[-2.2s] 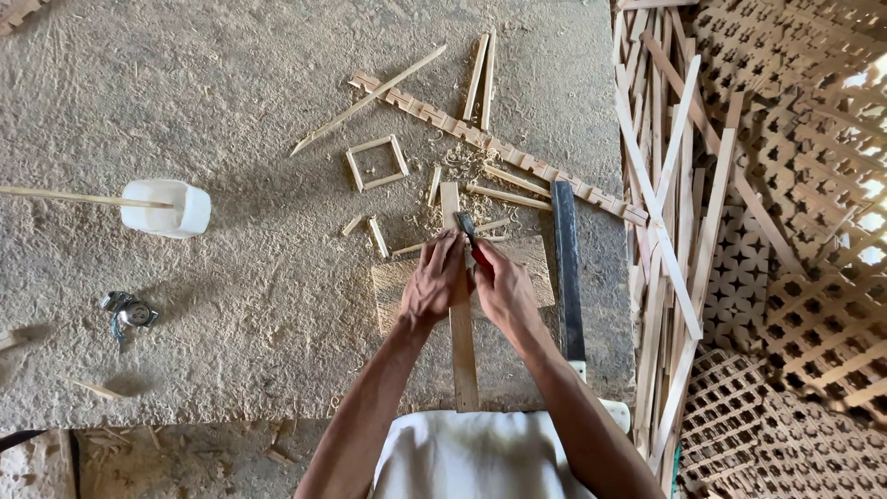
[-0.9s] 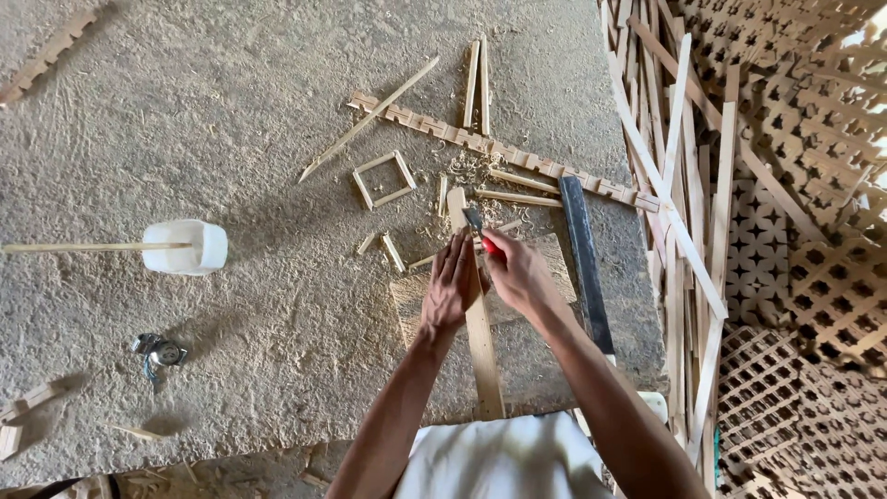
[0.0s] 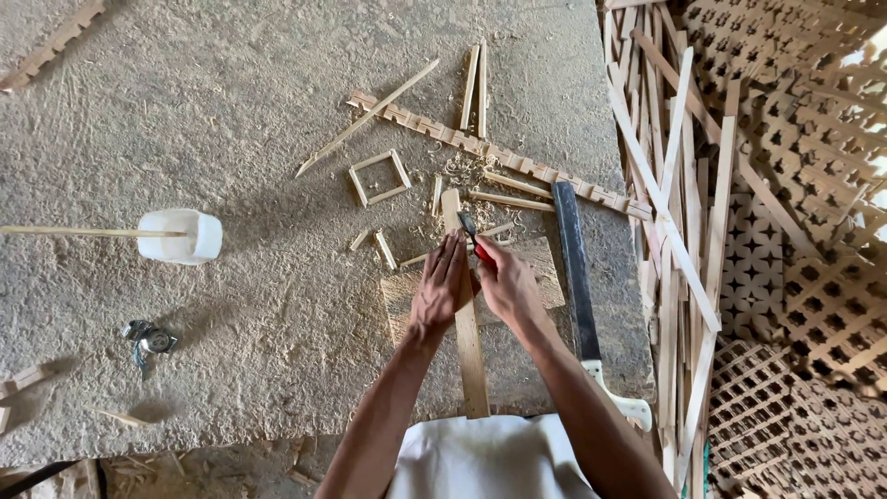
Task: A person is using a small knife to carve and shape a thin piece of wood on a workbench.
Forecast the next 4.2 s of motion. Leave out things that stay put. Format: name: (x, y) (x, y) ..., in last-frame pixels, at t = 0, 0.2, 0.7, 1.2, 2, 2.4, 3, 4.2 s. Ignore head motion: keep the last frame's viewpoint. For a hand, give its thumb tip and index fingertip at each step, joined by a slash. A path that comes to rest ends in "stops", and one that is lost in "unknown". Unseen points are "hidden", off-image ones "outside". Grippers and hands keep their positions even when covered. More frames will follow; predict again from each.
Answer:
red-handled utility knife: (478, 247) (478, 239) (474, 235) (477, 246) (477, 243) (482, 251) (475, 228) (473, 240)
right hand: (482, 264)/(477, 237) (480, 255)/(474, 229) (477, 252)/(470, 226) (482, 264)/(475, 238) (482, 260)/(476, 233) (486, 267)/(480, 242) (477, 241)/(473, 216) (480, 259)/(473, 232)

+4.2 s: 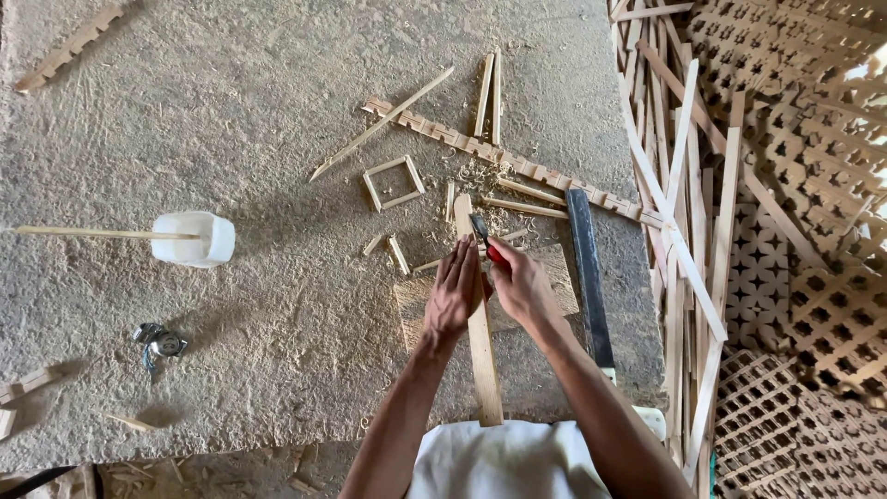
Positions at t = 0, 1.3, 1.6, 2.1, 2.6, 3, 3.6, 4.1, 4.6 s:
red-handled utility knife: (491, 248) (491, 240) (489, 232) (491, 230) (494, 251) (490, 240) (484, 225) (491, 244) (489, 244)
right hand: (497, 267)/(490, 240) (493, 261)/(486, 233) (491, 249)/(484, 223) (497, 246)/(487, 221) (499, 271)/(487, 242) (497, 257)/(489, 231) (489, 239)/(484, 215) (495, 260)/(485, 237) (492, 262)/(484, 236)

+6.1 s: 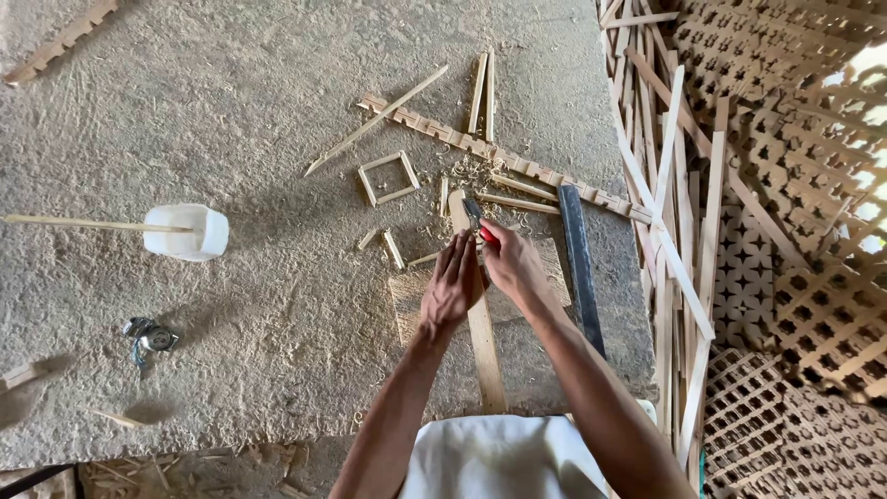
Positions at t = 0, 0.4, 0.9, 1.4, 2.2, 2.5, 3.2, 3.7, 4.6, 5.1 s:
red-handled utility knife: (484, 233) (479, 216) (484, 238) (481, 234) (482, 236) (484, 250) (484, 238) (478, 217) (499, 275) (512, 270)
left hand: (480, 264)/(473, 243) (480, 264)/(473, 240) (479, 267)/(474, 240) (477, 268)/(474, 241) (476, 266)/(473, 243) (476, 265)/(469, 252) (479, 263)/(469, 251) (478, 261)/(469, 247) (473, 266)/(476, 253) (471, 276)/(480, 268)
right hand: (490, 247)/(484, 223) (482, 231)/(478, 208) (488, 256)/(476, 231) (483, 250)/(476, 223) (485, 255)/(477, 229) (491, 271)/(484, 242) (490, 252)/(483, 229) (482, 227)/(477, 207) (498, 293)/(494, 263) (510, 289)/(512, 253)

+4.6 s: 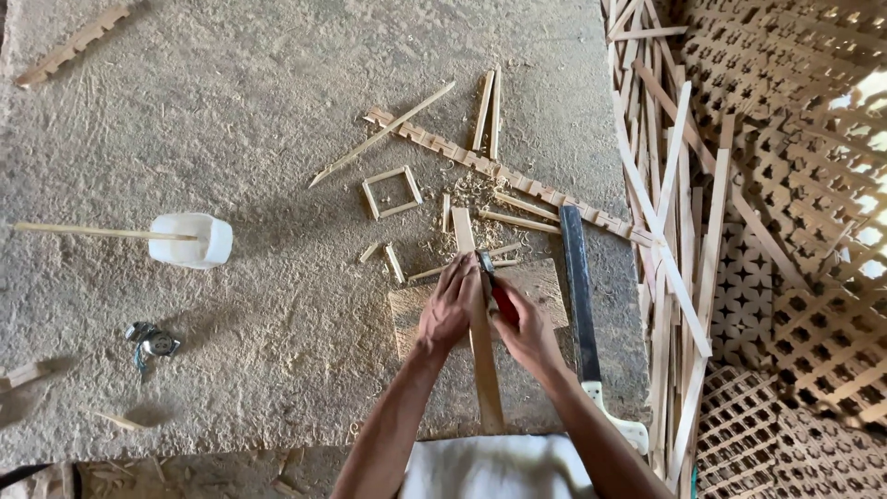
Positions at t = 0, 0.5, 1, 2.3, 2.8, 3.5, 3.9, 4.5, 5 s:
red-handled utility knife: (499, 294) (511, 290) (498, 271) (485, 279) (486, 271) (484, 260) (487, 261) (532, 300) (518, 297)
flat wooden strip: (478, 320) (472, 319) (476, 324) (457, 322) (459, 321) (464, 320) (468, 320) (480, 312) (492, 322)
left hand: (473, 284)/(476, 271) (470, 294)/(480, 286) (486, 297)/(483, 280) (468, 278)/(453, 252) (468, 277)/(457, 250) (474, 281)/(460, 254) (478, 279)/(462, 253) (457, 288)/(469, 265) (492, 278)/(488, 272)
right hand: (497, 311)/(495, 281) (509, 309)/(512, 272) (499, 287)/(498, 254) (485, 295)/(483, 265) (488, 284)/(488, 255) (484, 276)/(482, 248) (484, 272)/(484, 245) (528, 323)/(533, 288) (514, 315)/(518, 281)

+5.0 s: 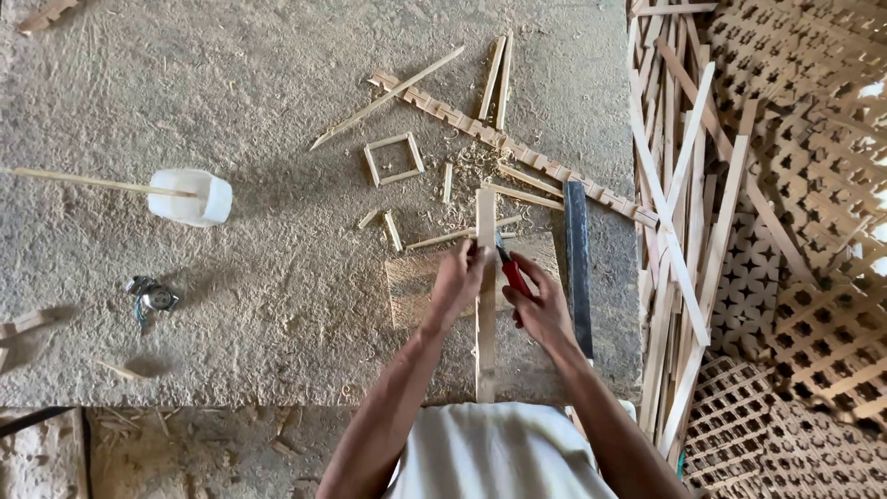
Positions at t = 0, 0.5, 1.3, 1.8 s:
red-handled utility knife: (511, 272) (501, 260) (493, 263) (490, 261)
flat wooden strip: (485, 297) (455, 305) (469, 304) (464, 304)
left hand: (487, 253)/(484, 246) (447, 232)/(458, 245) (476, 238)/(453, 215) (478, 241)/(450, 218)
right hand: (506, 289)/(513, 256) (497, 280)/(499, 247) (494, 275)/(489, 251) (491, 276)/(488, 253)

